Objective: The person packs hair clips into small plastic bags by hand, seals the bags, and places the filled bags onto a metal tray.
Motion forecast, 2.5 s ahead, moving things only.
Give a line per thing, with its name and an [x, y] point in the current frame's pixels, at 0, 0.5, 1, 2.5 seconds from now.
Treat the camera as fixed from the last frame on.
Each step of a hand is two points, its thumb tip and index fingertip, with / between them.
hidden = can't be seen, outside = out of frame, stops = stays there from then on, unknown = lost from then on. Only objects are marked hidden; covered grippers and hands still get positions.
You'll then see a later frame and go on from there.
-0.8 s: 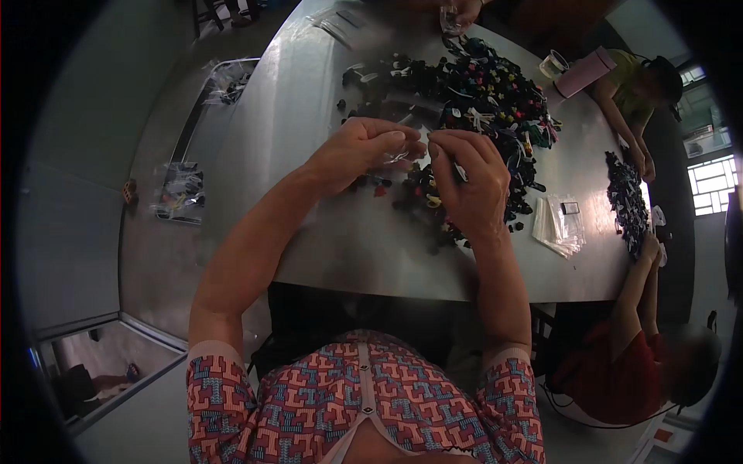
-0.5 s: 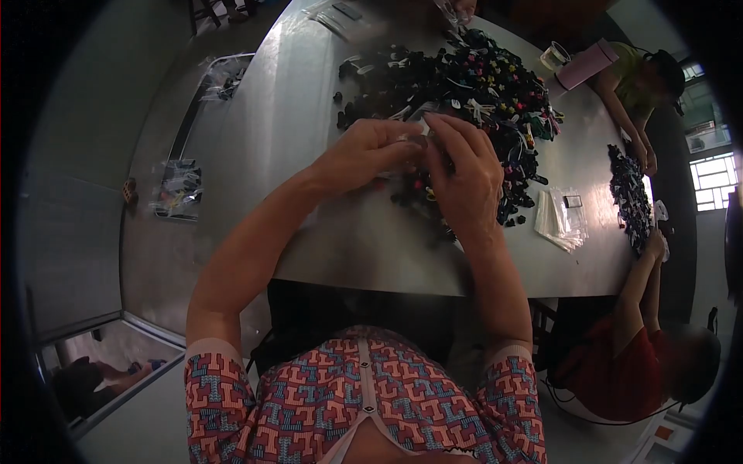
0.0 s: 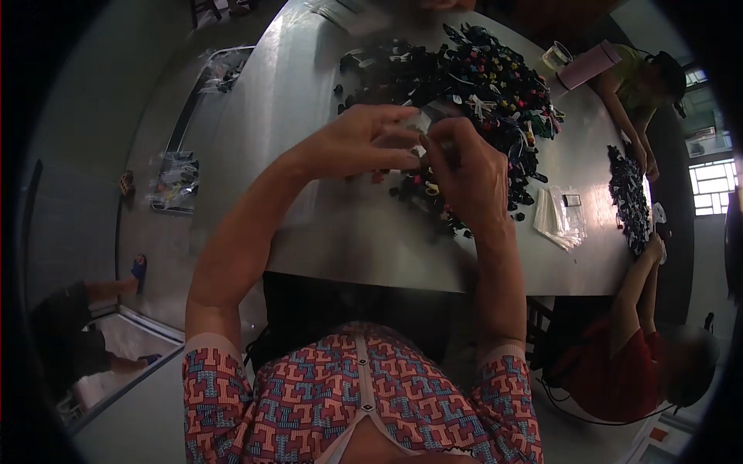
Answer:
small clear plastic bag: [416, 125] [399, 128] [400, 123] [390, 100]
left hand: [407, 158]/[415, 116] [390, 176]/[412, 103] [396, 158]/[411, 108] [381, 138]/[394, 90]
right hand: [427, 146]/[438, 137] [403, 169]/[411, 164] [410, 165]/[412, 156] [431, 134]/[428, 127]

